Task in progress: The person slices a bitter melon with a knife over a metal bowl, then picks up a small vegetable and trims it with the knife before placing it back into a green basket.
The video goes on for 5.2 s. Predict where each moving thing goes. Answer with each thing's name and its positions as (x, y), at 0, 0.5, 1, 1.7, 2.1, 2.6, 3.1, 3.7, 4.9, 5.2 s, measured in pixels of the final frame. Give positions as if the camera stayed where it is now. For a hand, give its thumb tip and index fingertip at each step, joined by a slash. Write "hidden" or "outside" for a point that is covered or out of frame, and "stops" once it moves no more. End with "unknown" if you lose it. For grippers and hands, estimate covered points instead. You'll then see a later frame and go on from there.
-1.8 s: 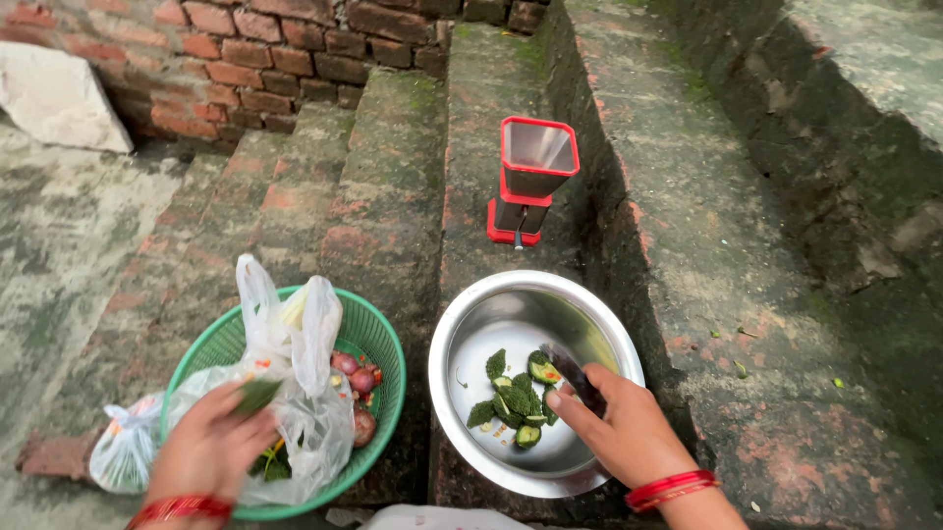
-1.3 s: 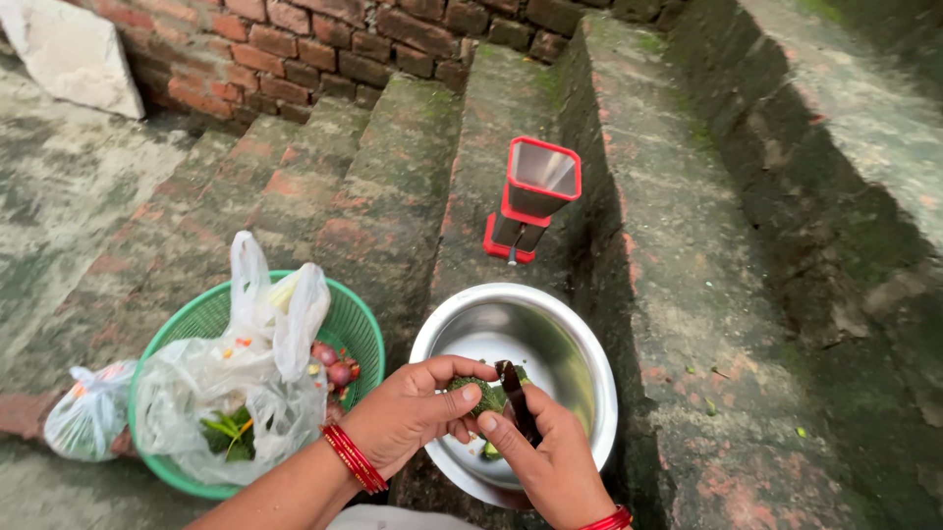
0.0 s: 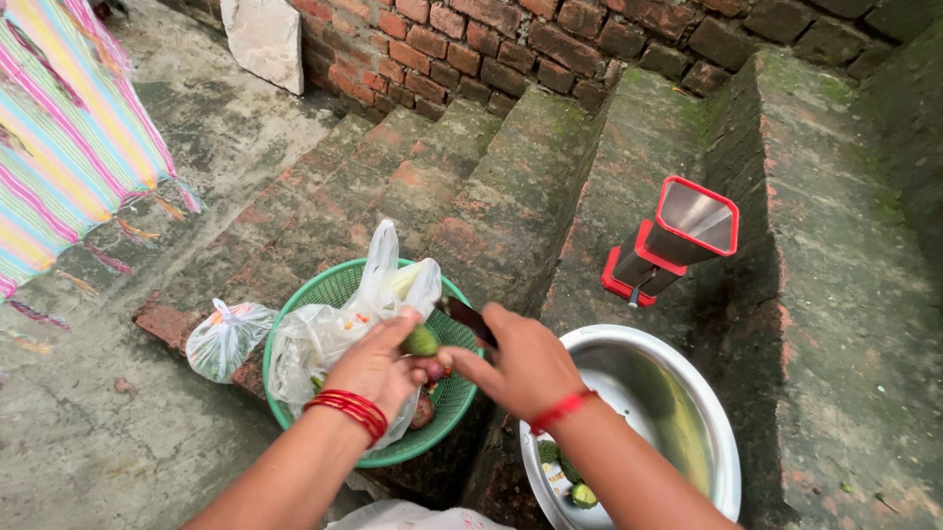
wooden-handled knife: (469, 319) (557, 372) (492, 358) (532, 330) (642, 446) (672, 481) (639, 503) hidden (691, 456) (698, 458)
small bitter melon: (420, 342) (566, 387) (480, 374) (458, 349) (688, 486) outside (722, 517) outside (727, 500) (735, 495)
left hand: (404, 312)/(415, 316) (516, 356)/(518, 359) (473, 349)/(474, 347) (437, 327)/(444, 328) (620, 443)/(642, 436) (658, 501)/(674, 491) (646, 457)/(653, 442) (621, 420)/(666, 458) (650, 432)/(651, 421) (653, 431)/(659, 424)
right hand: (450, 359)/(494, 344) (528, 386)/(551, 390) (477, 371)/(520, 381) (495, 372)/(538, 352) (578, 480)/(614, 439) (605, 515)/(640, 464) (611, 487)/(598, 486) (626, 494)/outside (656, 465)/(681, 488) (663, 467)/(681, 492)

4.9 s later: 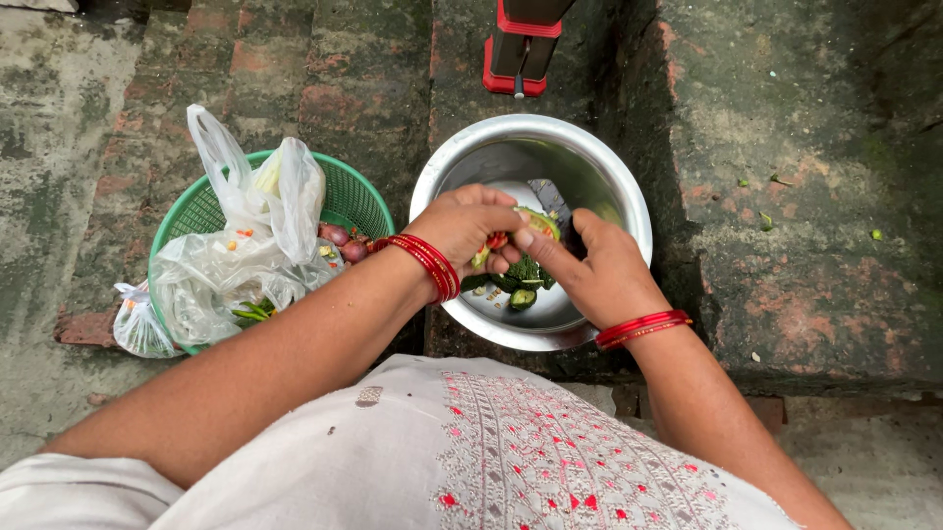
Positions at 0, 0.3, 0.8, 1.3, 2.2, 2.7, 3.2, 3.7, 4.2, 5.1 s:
wooden-handled knife: (560, 218) (567, 217) (549, 218) (356, 212) (428, 178) (424, 160) (333, 184) (407, 277) (321, 212) (308, 227)
small bitter melon: (533, 227) (538, 223) (465, 214) (359, 224) (313, 194) (336, 202) (338, 202) (512, 202) stops
bitter melon half: (488, 247) (494, 243) (415, 230) (308, 263) hidden hidden hidden hidden (313, 236) (306, 240)
left hand: (522, 215)/(528, 206) (525, 213)/(535, 206) (427, 191)/(447, 183) (313, 220)/(323, 204) (278, 184)/(274, 166) (293, 192)/(298, 177) (297, 188)/(299, 173) (401, 148)/(416, 139) (285, 213)/(310, 195) (291, 217)/(315, 206)
right hand: (525, 240)/(565, 252) (532, 239)/(566, 256) (547, 223)/(538, 241) (382, 220)/(378, 207) (352, 202)/(345, 201) (351, 190)/(341, 191) (364, 190)/(354, 192) (423, 289)/(408, 280) (339, 217)/(336, 207) (327, 221)/(321, 222)

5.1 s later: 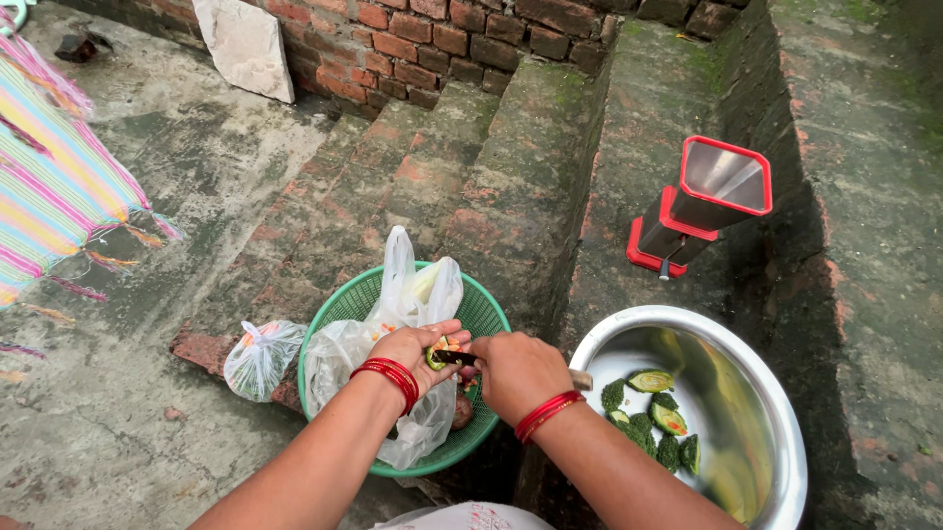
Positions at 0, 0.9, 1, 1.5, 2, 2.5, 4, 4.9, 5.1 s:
wooden-handled knife: (464, 359) (562, 387) (576, 397) (786, 448) (772, 477) outside hidden (673, 283) (673, 283)
steel bowl: (685, 427) (685, 427) (685, 427) (685, 427) (685, 427) (685, 427) (622, 378) (347, 358) (444, 284)
red and steel vegetable chopper: (698, 206) (698, 206) (698, 206) (698, 206) (698, 206) (698, 206) (698, 206) (703, 200) (707, 232)
left hand: (434, 330)/(456, 325) (426, 341)/(442, 334) (427, 342)/(443, 333) (519, 330)/(530, 321) (709, 414)/(704, 383) (698, 480)/(741, 444) (561, 389)/(534, 365) (416, 372)/(412, 370) (411, 328)/(412, 329)
right hand: (485, 361)/(476, 357) (482, 365)/(486, 358) (493, 367)/(496, 359) (790, 481)/(778, 458) (743, 480)/(757, 438) (769, 516)/(752, 459) (740, 274)/(769, 239) (668, 247)/(673, 223) (666, 286)/(673, 251)

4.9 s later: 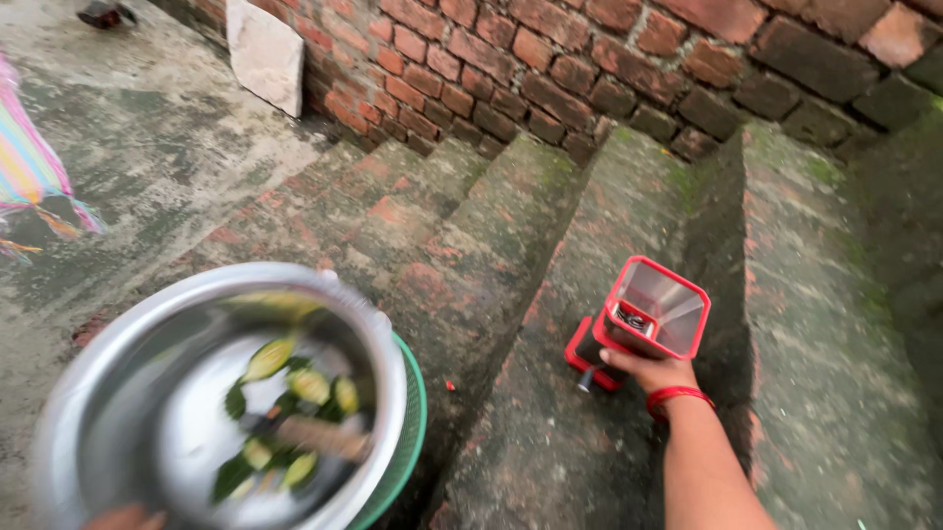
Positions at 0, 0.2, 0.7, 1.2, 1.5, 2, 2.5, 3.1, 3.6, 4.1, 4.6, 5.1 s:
wooden-handled knife: (309, 434) (309, 434) (309, 434) (309, 434) (606, 414) (711, 415) outside outside outside outside outside outside
steel bowl: (221, 412) (359, 348) (558, 364) (597, 372) (575, 367) stops
red and steel vegetable chopper: (641, 324) (629, 367) outside outside stops
left hand: (289, 448)/(292, 440) (300, 395)/(306, 393) (497, 379)/(495, 354) (549, 373)/(557, 297) (572, 408)/(597, 400) (686, 416)/(701, 403) (550, 395)/(566, 388) outside outside outside outside outside
right hand: (606, 358)/(617, 333) (589, 405)/(606, 367) outside/(639, 516) outside outside (709, 468)/(785, 403) outside outside outside outside outside outside

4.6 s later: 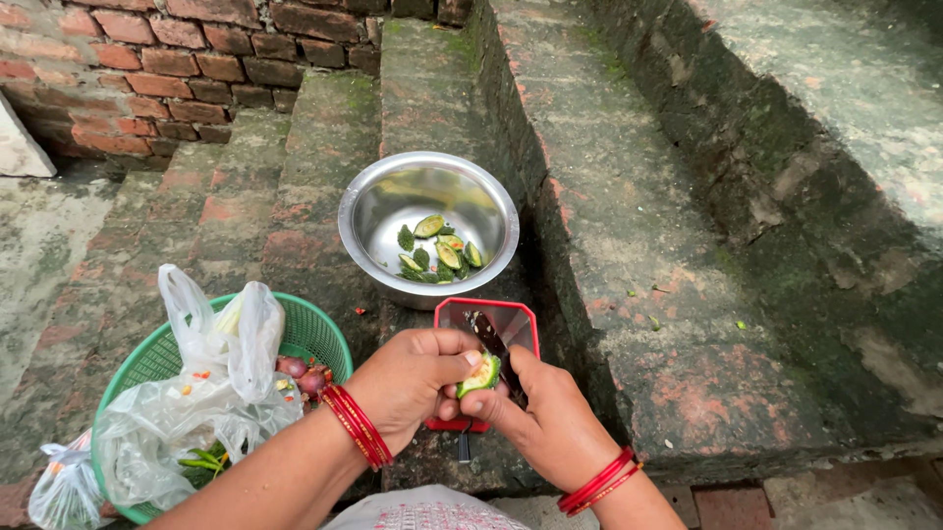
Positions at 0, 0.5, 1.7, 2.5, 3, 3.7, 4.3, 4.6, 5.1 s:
wooden-handled knife: (498, 353) (471, 351) (493, 368) (470, 361) (518, 349) (498, 364) (497, 345) (483, 345) (509, 363)
bitter melon piece: (479, 375) (482, 357) (477, 394) (464, 353) (448, 349) (491, 379) (445, 321) (442, 341) (485, 381)
left hand: (478, 359)/(489, 368) (465, 346)/(482, 340) (471, 385)/(494, 389) (458, 357)/(473, 339) (446, 342)/(453, 329) (480, 364)/(492, 361) (448, 324)/(454, 303) (439, 335)/(451, 320) (476, 370)/(496, 373)
right hand: (467, 399)/(482, 377) (463, 375)/(459, 395) (439, 421)/(486, 396) (467, 381)/(491, 398) (498, 384)/(541, 369) (468, 392)/(485, 391) (482, 372)/(519, 384) (490, 360)/(525, 373) (466, 402)/(505, 382)

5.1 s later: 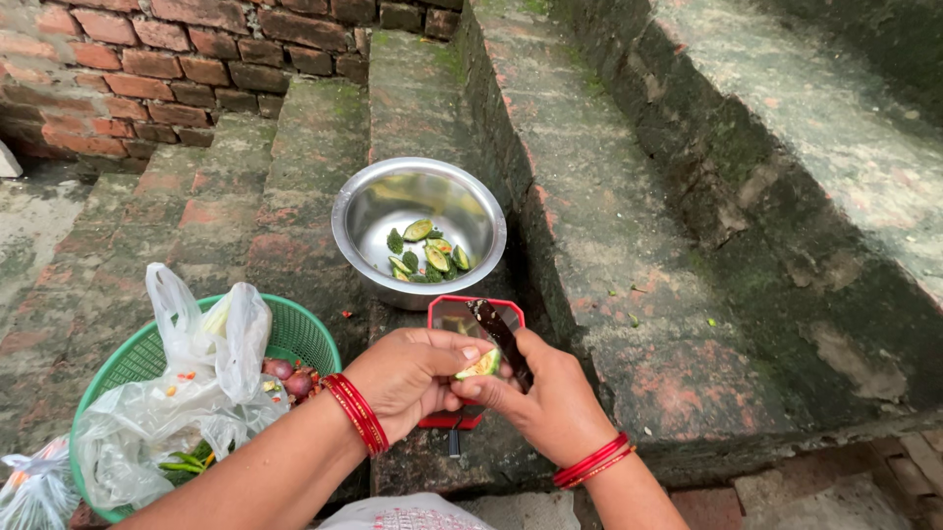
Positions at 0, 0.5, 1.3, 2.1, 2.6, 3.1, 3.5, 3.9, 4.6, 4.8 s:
wooden-handled knife: (504, 344) (492, 350) (439, 347) (237, 336) (253, 335) (242, 312) (252, 317) (253, 321) (251, 312) (260, 318)
bitter melon piece: (480, 364) (482, 370) (402, 347) (214, 351) (221, 346) (225, 322) (225, 325) (235, 315) stops
left hand: (472, 353)/(490, 357) (473, 358)/(485, 363) (389, 344)/(408, 333) (198, 345)/(229, 329) (211, 335)/(242, 329) (219, 316)/(246, 306) (210, 317)/(244, 307) (224, 309)/(254, 302) (220, 322)/(240, 304) (227, 315)/(244, 303)
right hand: (464, 380)/(499, 364) (465, 389)/(479, 374) (444, 365)/(474, 359) (247, 354)/(278, 343) (252, 349)/(296, 353) (250, 323)/(281, 319) (252, 328)/(285, 331) (263, 326)/(289, 319) (270, 319)/(284, 315) (274, 328)/(296, 330)

